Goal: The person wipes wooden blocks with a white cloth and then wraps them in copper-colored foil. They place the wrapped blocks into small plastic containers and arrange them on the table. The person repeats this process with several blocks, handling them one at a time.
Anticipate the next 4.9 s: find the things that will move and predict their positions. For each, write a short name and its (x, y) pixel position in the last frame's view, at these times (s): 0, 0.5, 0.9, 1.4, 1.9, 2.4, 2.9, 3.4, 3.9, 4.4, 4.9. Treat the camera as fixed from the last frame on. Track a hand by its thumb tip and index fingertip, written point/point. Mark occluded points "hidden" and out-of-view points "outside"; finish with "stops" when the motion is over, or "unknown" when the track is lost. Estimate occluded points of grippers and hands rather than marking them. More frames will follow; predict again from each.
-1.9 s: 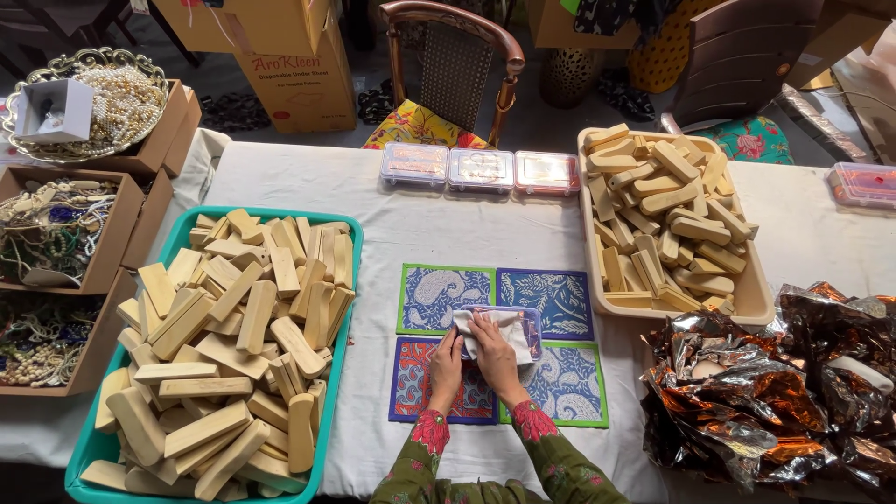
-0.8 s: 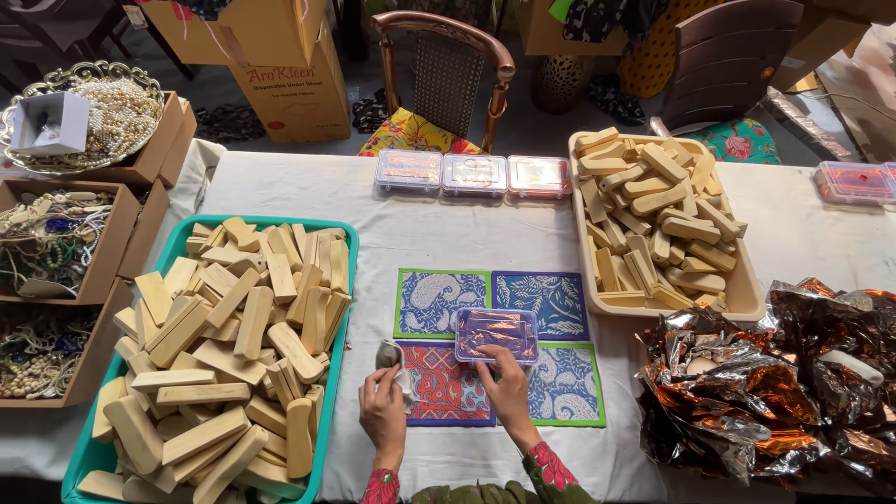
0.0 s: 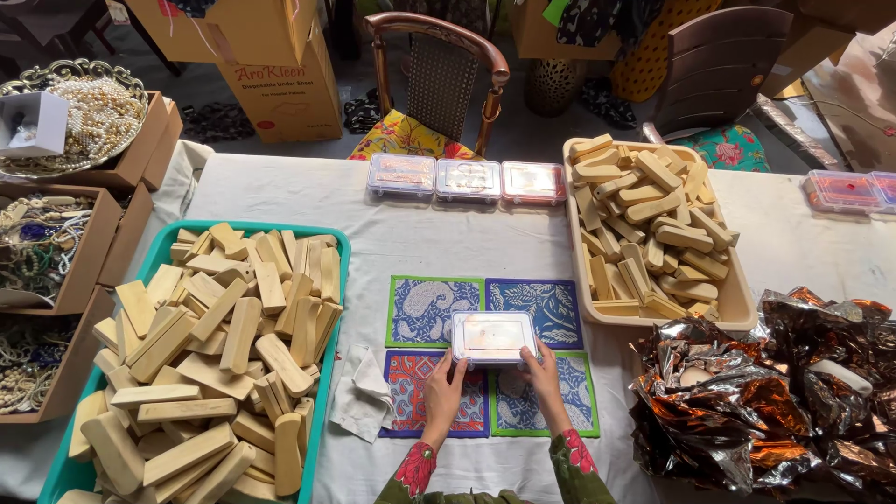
clear purple plastic container with copper foil inside: (493, 337) (468, 308) (388, 175) (329, 152) (330, 164) (331, 165) (331, 166) (328, 158) (334, 153) stops
white cloth: (361, 393) (361, 393) (361, 393) (361, 393) (361, 393) (361, 393) (361, 393) (361, 393) (361, 393) (395, 360) (491, 373)
left hand: (462, 358)/(450, 347) (431, 325)/(429, 323) (358, 195)/(350, 198) (298, 161)/(293, 166) (298, 176)/(297, 175) (296, 175)/(296, 169) (295, 175)/(293, 171) (346, 161)/(332, 144) (452, 336)/(448, 320) (411, 367)/(408, 347) (476, 378)/(469, 350)
right hand: (525, 346)/(530, 336) (518, 324)/(511, 315) (489, 338)/(495, 321) (494, 343)/(498, 327) (496, 351)/(500, 337) (496, 354)/(500, 340) (495, 353)/(497, 337) (487, 332)/(491, 316) (492, 336)/(495, 320) (497, 359)/(491, 352) (506, 364)/(514, 348)

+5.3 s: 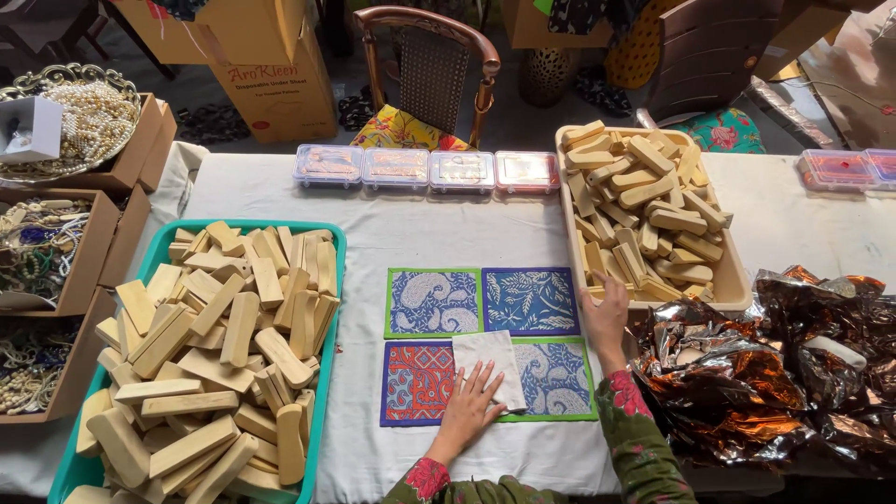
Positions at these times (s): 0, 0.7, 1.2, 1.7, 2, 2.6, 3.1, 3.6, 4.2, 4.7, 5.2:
white cloth: (489, 367) (488, 375) (492, 375) (493, 369) (489, 366) (493, 380) (488, 388) (510, 354) (563, 364) (496, 373) (499, 374)
grooved wooden block: hidden hidden hidden (599, 271) (527, 295) (488, 332) (491, 343) (482, 341) (470, 339) (465, 329) (472, 314)
grooved wooden block: hidden (638, 249) (621, 241) (616, 250) (534, 274) (483, 315) (486, 305) stops
left hand: (506, 406)/(502, 371) (505, 400)/(503, 368) (506, 400)/(503, 368) (506, 405)/(500, 371) (490, 396)/(491, 384) (478, 359)/(463, 329) (477, 357)/(463, 357) (538, 397)/(542, 377) (489, 370)/(495, 364) (451, 327)/(450, 322) (452, 321)/(459, 302)
right hand: (582, 288)/(596, 272) (632, 276)/(653, 270) (613, 298)/(624, 284) (604, 284)/(619, 277) (538, 295)/(550, 289) (491, 334)/(502, 306) (543, 341)/(534, 336) (530, 364)/(521, 364) (545, 393)/(566, 373) (520, 365)/(502, 357) (521, 348)/(496, 341)

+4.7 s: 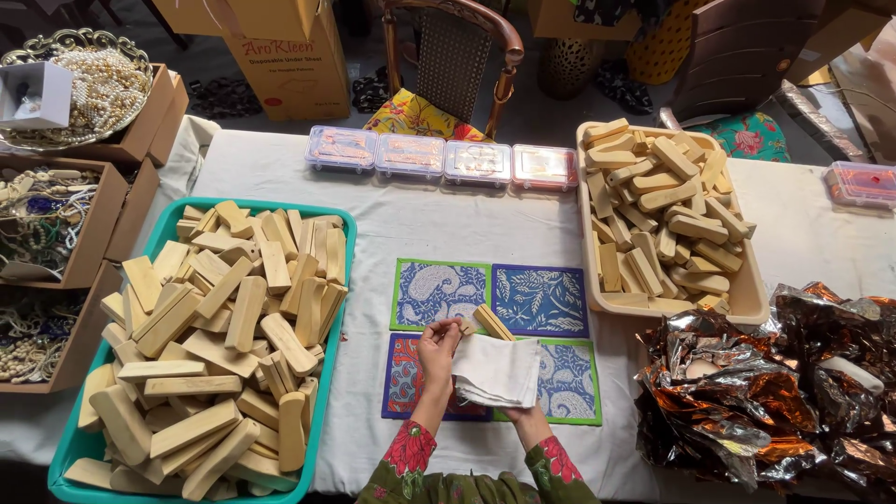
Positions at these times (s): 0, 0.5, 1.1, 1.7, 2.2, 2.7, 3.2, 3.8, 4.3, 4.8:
white cloth: (497, 371) (500, 373) (546, 377) (522, 356) (519, 342) (502, 368) (518, 337) (494, 365) (528, 345) (504, 353)
grooved wooden block: (469, 329) (477, 315) (467, 315) (500, 340) (510, 331) (490, 326) (504, 340) (496, 329) (518, 347) (493, 318)
left hand: (455, 326)/(454, 322) (457, 321)/(464, 302) (465, 328)/(456, 314) (500, 345)/(486, 332) (506, 360)/(506, 336) (494, 353)/(460, 310) (502, 352)/(490, 346) (500, 364)/(468, 324) (503, 358)/(504, 337) (491, 353)/(483, 325)
right hand: (523, 366)/(505, 357) (525, 351)/(500, 343) (555, 346)/(533, 325) (515, 335)/(492, 324) (533, 315)/(508, 312) (504, 326)/(490, 323) (540, 326)/(502, 313) (513, 331)/(493, 329) (543, 320)/(527, 319) (502, 333)/(495, 323)

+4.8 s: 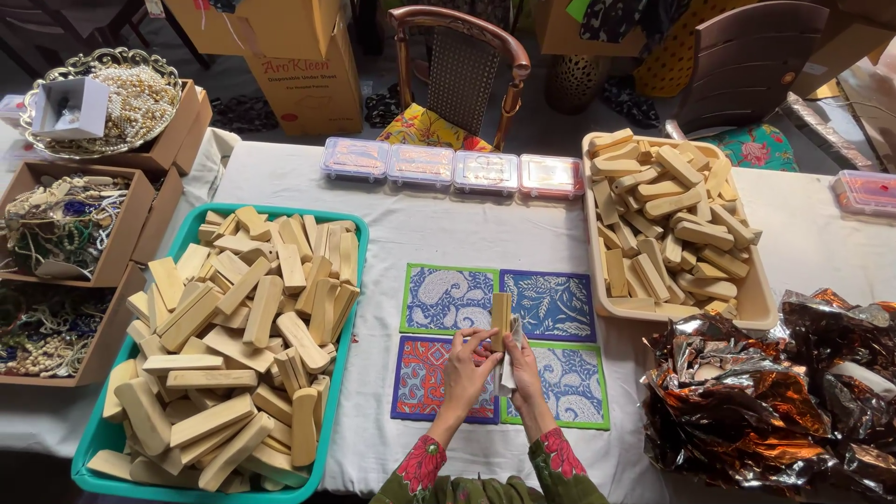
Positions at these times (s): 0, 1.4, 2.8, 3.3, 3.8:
white cloth: (511, 356) (518, 365) (491, 342) (517, 336) (487, 349)
grooved wooden block: (500, 321) (512, 335) (491, 359) (482, 356) hidden
left hand: (498, 354)/(490, 327) (515, 369)/(518, 348) (483, 347)/(484, 341) (472, 347)/(477, 343) (478, 343)/(484, 333)
right hand: (509, 336)/(502, 326) (528, 335)/(511, 326) (505, 348)/(509, 332) (526, 331)/(530, 309) (493, 340)/(498, 317)

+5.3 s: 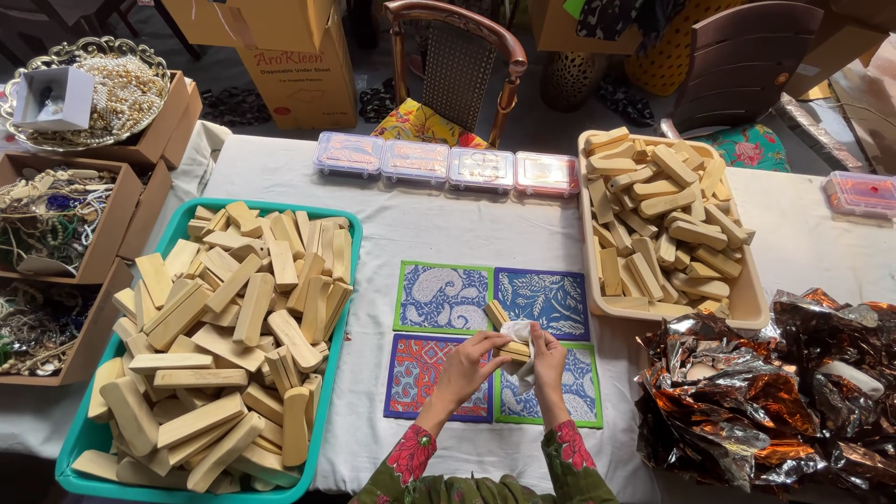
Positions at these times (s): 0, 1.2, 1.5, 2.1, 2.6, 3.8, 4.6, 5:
white cloth: (521, 346) (529, 359) (568, 357) (575, 359) (536, 326) (520, 323) (504, 369) (527, 331)
grooved wooden block: (514, 350) (516, 360) (475, 322) (472, 327) stops
grooved wooden block: (497, 315) (497, 315) (497, 315) (521, 312) (536, 350) (516, 339) (491, 333) (528, 359)
left hand: (507, 359)/(508, 336) (503, 371)/(501, 354) (470, 332)/(465, 318) (512, 312)/(513, 303) (537, 345)/(533, 345) (495, 339)/(504, 327) (501, 361)/(477, 304) (516, 375)/(512, 355)
right hand: (536, 324)/(522, 331) (556, 339)/(542, 336) (593, 347)/(576, 328) (606, 355)/(593, 336) (567, 329)/(542, 319) (543, 313)/(531, 318) (507, 331)/(495, 330) (550, 322)/(532, 321)

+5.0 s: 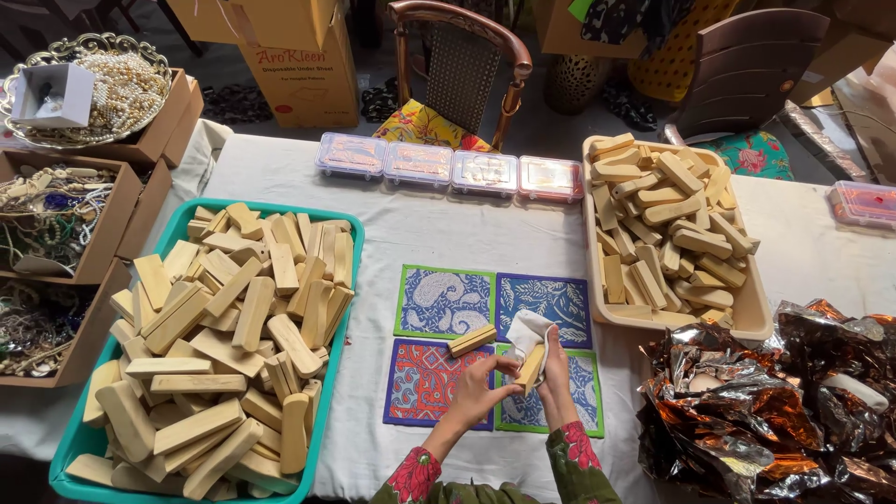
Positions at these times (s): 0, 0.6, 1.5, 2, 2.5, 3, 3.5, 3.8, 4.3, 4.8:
white cloth: (528, 336) (502, 365) (500, 351) (509, 366) (611, 297) (622, 317) stops
grooved wooden block: (472, 340) (472, 340) (472, 340) (472, 340) (472, 340) (472, 340) (475, 341) (472, 334) (501, 345) (504, 343)
grooved wooden block: (531, 367) (493, 341) (511, 344) (500, 358) (492, 376) (473, 370) (527, 359) (535, 355) (511, 351) (514, 349)
left hand: (518, 382)/(514, 362) (505, 363)/(468, 312) (504, 373)/(488, 342) (505, 375)/(490, 333) (486, 392)/(476, 371) (458, 376)/(451, 373) (495, 363)/(491, 353) (470, 347)/(465, 331) (499, 354)/(492, 341) (505, 363)/(497, 349)
right hand: (552, 327)/(533, 326) (513, 345)/(504, 342) (520, 342)/(510, 333) (518, 356)/(511, 356) (615, 307)/(618, 300) (559, 316)/(599, 293) (529, 355)/(546, 347) (535, 353)/(545, 343) (512, 351)/(512, 341) (518, 345)/(515, 336)

